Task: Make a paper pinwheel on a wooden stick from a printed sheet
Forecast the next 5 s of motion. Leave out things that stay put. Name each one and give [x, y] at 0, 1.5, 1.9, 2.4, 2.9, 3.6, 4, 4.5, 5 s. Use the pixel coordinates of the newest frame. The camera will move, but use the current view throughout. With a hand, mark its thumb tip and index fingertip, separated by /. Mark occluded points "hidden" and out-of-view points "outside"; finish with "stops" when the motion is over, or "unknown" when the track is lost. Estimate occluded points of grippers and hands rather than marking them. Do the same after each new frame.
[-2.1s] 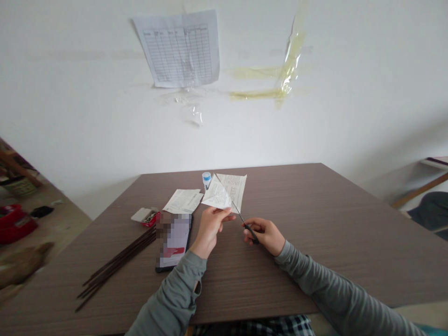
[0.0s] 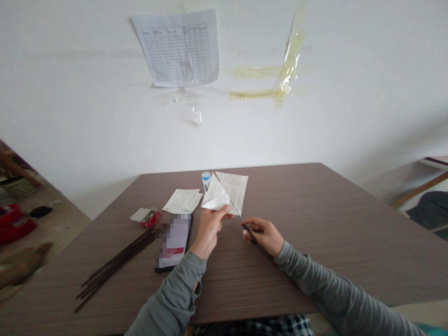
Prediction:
printed paper square: [227, 192] [230, 193] [230, 193] [230, 196] [226, 202] [235, 214] [239, 218] [240, 220] [237, 222]
black-handled scissors: [244, 224] [244, 223] [244, 223] [245, 223] [245, 223] [257, 219] [258, 218] [249, 220] [244, 223]
left hand: [232, 206]/[228, 206] [235, 208]/[230, 208] [234, 208]/[230, 209] [237, 208]/[230, 208] [233, 206]/[227, 207] [222, 222]/[217, 208] [229, 231]/[233, 220] [240, 229]/[240, 230] [240, 237]/[243, 235]
right hand: [236, 233]/[239, 228] [236, 232]/[239, 227] [236, 231]/[240, 227] [236, 231]/[241, 227] [237, 231]/[241, 229] [247, 220]/[250, 217] [250, 218]/[251, 213] [252, 226]/[251, 227] [248, 225]/[246, 229]

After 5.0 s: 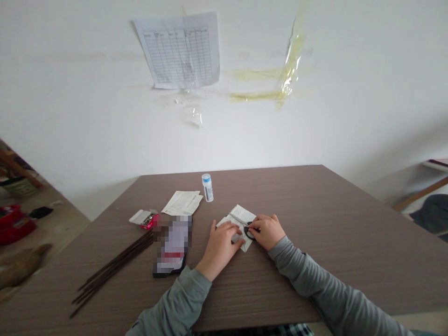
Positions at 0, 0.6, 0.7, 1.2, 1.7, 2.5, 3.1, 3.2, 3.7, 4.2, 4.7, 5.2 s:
black-handled scissors: [244, 227] [243, 229] [241, 228] [232, 224] [199, 212] [198, 201] [200, 203] [200, 203] [201, 204] [204, 207] stops
left hand: [241, 241]/[243, 239] [243, 243]/[245, 241] [242, 242]/[246, 242] [227, 232]/[234, 236] [193, 219]/[199, 224] [192, 208]/[197, 212] [192, 210]/[196, 214] [192, 212]/[195, 216] [197, 211]/[202, 213] [233, 234]/[235, 219] [234, 237]/[235, 222] [219, 214]/[218, 197]
right hand: [249, 228]/[247, 233] [259, 233]/[250, 232] [258, 234]/[252, 236] [252, 234]/[245, 226] [250, 234]/[244, 226] [250, 234]/[244, 225] [250, 234]/[244, 225] [251, 234]/[244, 225] [250, 235]/[245, 232] [247, 237]/[242, 235] [245, 237]/[236, 227] [245, 238]/[236, 224]

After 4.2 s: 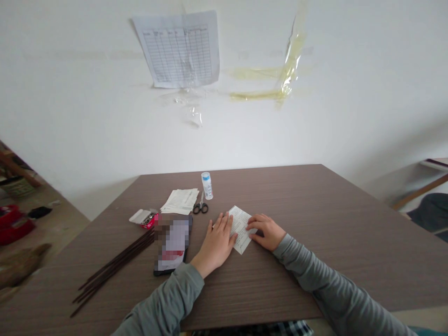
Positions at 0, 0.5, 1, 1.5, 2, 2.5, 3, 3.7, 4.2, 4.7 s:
glue bottle with blue top: [207, 187] [207, 187] [207, 187] [208, 188] [221, 195] [235, 202] stops
clear plastic cap: [206, 175] [206, 175] [206, 175] [206, 175] [218, 182] [235, 192] [236, 194] [235, 182] [209, 193] hidden
left hand: [233, 233]/[236, 218] [235, 236]/[235, 221] [220, 214]/[219, 197] [210, 178]/[211, 176] [225, 185]/[220, 180] [243, 199]/[238, 190] [239, 199]/[245, 195] [243, 187]/[235, 184] [213, 199]/[210, 190] unknown
right hand: [248, 236]/[243, 234] [245, 237]/[237, 226] [246, 237]/[236, 223] [248, 235]/[241, 223] [249, 218]/[244, 211] [234, 212]/[236, 202] [231, 212]/[232, 205] stops

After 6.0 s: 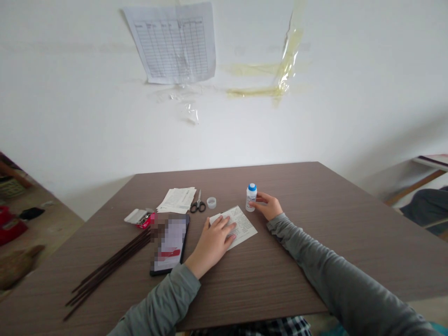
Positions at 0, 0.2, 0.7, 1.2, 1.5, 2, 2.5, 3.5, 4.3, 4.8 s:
glue bottle with blue top: [251, 198] [251, 197] [250, 197] [257, 201] [257, 197] [247, 209] [246, 211] [246, 211] [246, 212] [257, 204]
left hand: [232, 235]/[236, 225] [231, 235]/[237, 225] [231, 234]/[237, 224] [228, 235]/[229, 222] [231, 240]/[231, 222] [237, 243]/[238, 225] stops
right hand: [245, 203]/[250, 197] [248, 202]/[253, 193] [256, 207]/[244, 200] [260, 203]/[251, 196] [252, 202]/[255, 200] [239, 214]/[251, 218] [239, 216]/[249, 220] [239, 217]/[248, 221] [240, 217]/[248, 221] [249, 208]/[247, 198]

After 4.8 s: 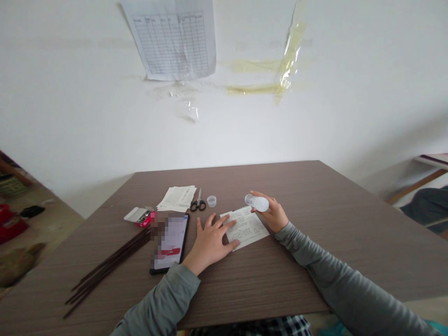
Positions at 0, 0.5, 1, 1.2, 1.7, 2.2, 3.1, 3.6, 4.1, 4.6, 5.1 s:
printed paper square: [245, 228] [245, 228] [243, 228] [242, 228] [242, 228] [241, 228] [231, 227] [231, 226] [232, 222] [235, 222] [236, 221]
glue bottle with blue top: [258, 203] [255, 197] [260, 194] [260, 194] [260, 194] [257, 194] [223, 189] stops
left hand: [237, 243]/[237, 223] [237, 244]/[237, 224] [236, 244]/[236, 224] [235, 244]/[235, 224] [234, 243]/[234, 224] [232, 243]/[234, 224] [219, 241]/[223, 222] [219, 240]/[223, 222] [222, 233]/[225, 221] [230, 238]/[230, 223] [232, 237]/[232, 223]
right hand: [250, 207]/[247, 197] [253, 199]/[249, 194] [261, 200]/[253, 196] [260, 201]/[253, 198] [256, 198]/[263, 195] [251, 201]/[255, 194] [221, 197]/[221, 188] [222, 197]/[220, 185] [241, 213]/[236, 209] [241, 238]/[239, 230] [242, 236]/[239, 229]

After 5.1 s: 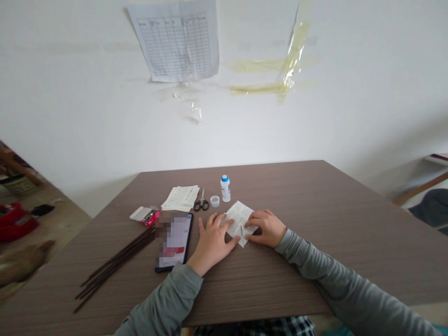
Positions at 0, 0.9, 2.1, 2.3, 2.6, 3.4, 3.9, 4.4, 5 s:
right hand: [245, 236]/[242, 229] [246, 230]/[240, 230] [246, 222]/[243, 226] [247, 221]/[244, 226] [246, 222]/[245, 228] [244, 229]/[242, 227] stops

